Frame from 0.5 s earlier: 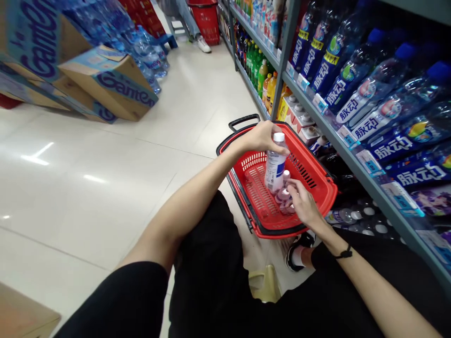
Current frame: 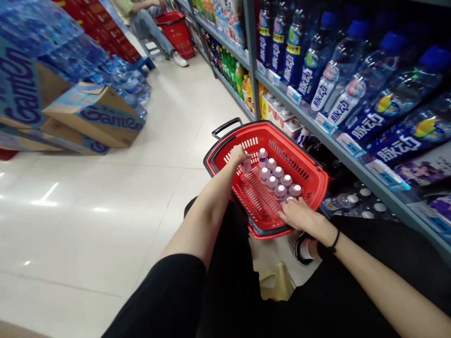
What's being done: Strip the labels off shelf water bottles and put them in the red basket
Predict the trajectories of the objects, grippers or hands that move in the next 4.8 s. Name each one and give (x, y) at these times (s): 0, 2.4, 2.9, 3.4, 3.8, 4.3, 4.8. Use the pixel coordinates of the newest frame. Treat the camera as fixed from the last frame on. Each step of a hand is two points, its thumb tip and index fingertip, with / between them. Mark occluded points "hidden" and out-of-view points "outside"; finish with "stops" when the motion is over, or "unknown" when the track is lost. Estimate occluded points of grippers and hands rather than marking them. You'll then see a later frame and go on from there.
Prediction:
white-capped bottle with blue and white label: (246, 164) (260, 164) (260, 164) (260, 164) hidden hidden hidden
white-capped bottle with blue and white label: hidden (362, 215) (365, 230) (426, 282) (321, 151) (263, 158) (281, 157)
left hand: (254, 157)/(244, 153) (226, 161)/(215, 155) (228, 161)/(218, 156) (256, 148)/(241, 134) (303, 111)/(302, 124) (265, 141)/(260, 141) (278, 156)/(277, 136)
right hand: (280, 211)/(285, 209) (350, 212)/(363, 212) (354, 223)/(368, 225) (395, 272)/(427, 274) (303, 153)/(319, 134) (256, 182)/(267, 166) (276, 189)/(282, 171)

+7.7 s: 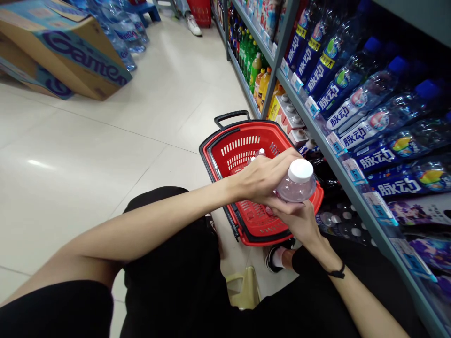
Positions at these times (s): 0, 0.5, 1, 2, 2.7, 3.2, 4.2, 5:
white-capped bottle with blue and white label: (295, 186) (293, 186) (294, 184) (282, 180) (288, 178) (268, 155) (269, 163) (298, 169)
left hand: (300, 210)/(307, 169) (298, 208)/(306, 169) (299, 208)/(304, 169) (290, 150)/(287, 158) (291, 128)/(277, 156) (262, 108)/(272, 133) (268, 119)/(277, 138) (304, 159)/(294, 155)

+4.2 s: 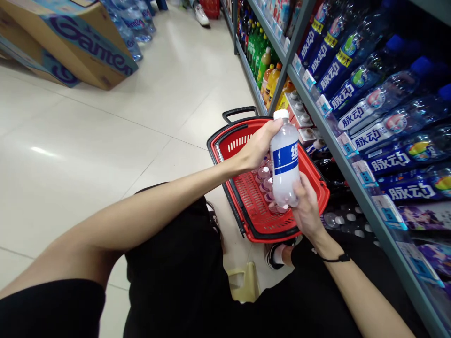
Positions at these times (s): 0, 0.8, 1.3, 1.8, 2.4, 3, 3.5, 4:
white-capped bottle with blue and white label: (285, 161) (316, 169) (277, 171) (246, 162) (252, 162) (253, 159) stops
left hand: (286, 116)/(290, 136) (320, 158)/(307, 154) (278, 169)/(272, 156) (253, 160)/(251, 154) (256, 160)/(254, 154) (257, 165)/(258, 158) (261, 169)/(261, 163) (262, 169)/(262, 163)
right hand: (291, 180)/(286, 173) (301, 189)/(321, 175) (286, 209)/(288, 194) (291, 221)/(293, 216) (291, 220)/(292, 215) (287, 216)/(288, 213) unknown

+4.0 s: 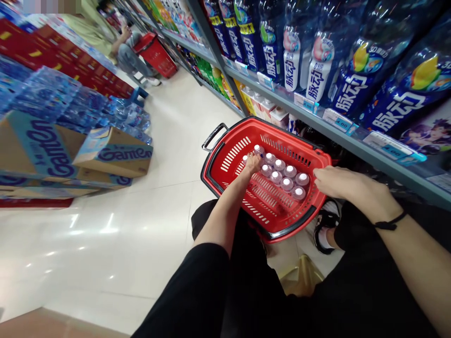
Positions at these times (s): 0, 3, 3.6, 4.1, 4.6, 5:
white-capped bottle with blue and white label: hidden hidden (421, 225) (431, 257) (328, 203) (236, 155)

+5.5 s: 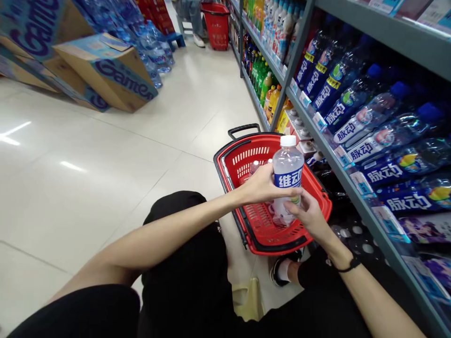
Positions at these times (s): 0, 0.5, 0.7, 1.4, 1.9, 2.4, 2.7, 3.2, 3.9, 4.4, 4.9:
white-capped bottle with blue and white label: (288, 180) (293, 183) (290, 186) (292, 193) (292, 193) (292, 192) (293, 191) (293, 191) (293, 191) (293, 191) (291, 186)
left hand: (303, 194)/(293, 180) (307, 187)/(301, 162) (304, 193)/(298, 170) (300, 211)/(310, 181) (301, 212)/(310, 180) (300, 212)/(310, 180) (300, 212)/(307, 182) (299, 211)/(301, 185) (301, 210)/(301, 186) (303, 207)/(301, 183) (304, 196)/(301, 172)
right hand: (285, 200)/(283, 190) (283, 206)/(293, 199) (279, 207)/(294, 200) (280, 212)/(289, 193) (280, 212)/(288, 197) (280, 212)/(289, 197) (280, 212)/(289, 199) (280, 212)/(289, 200) (281, 212)/(289, 198) (280, 212)/(289, 197) (282, 208)/(288, 196)

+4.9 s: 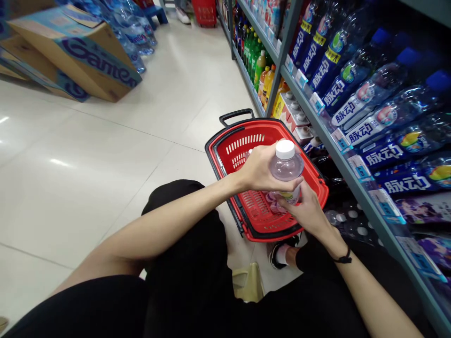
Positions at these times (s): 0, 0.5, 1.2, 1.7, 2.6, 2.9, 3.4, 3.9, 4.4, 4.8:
white-capped bottle with blue and white label: (286, 172) (284, 165) (281, 165) (280, 163) (279, 163) (279, 163) (280, 159) (285, 164) (278, 160) (274, 163)
left hand: (300, 182)/(297, 156) (296, 179)/(293, 152) (294, 181)/(290, 151) (295, 179)/(288, 149) (293, 180)/(290, 150) (293, 179)/(289, 151) (295, 168)/(288, 141) (296, 180)/(296, 151) (290, 172)/(287, 146) (290, 180)/(292, 142)
right hand: (277, 195)/(283, 183) (281, 193)/(286, 180) (289, 182)/(290, 185) (290, 179)/(287, 188) (289, 181)/(290, 190) (291, 181)/(292, 192) (295, 176)/(292, 186) (294, 182)/(295, 191) (299, 183)/(291, 188) (296, 182)/(297, 190)

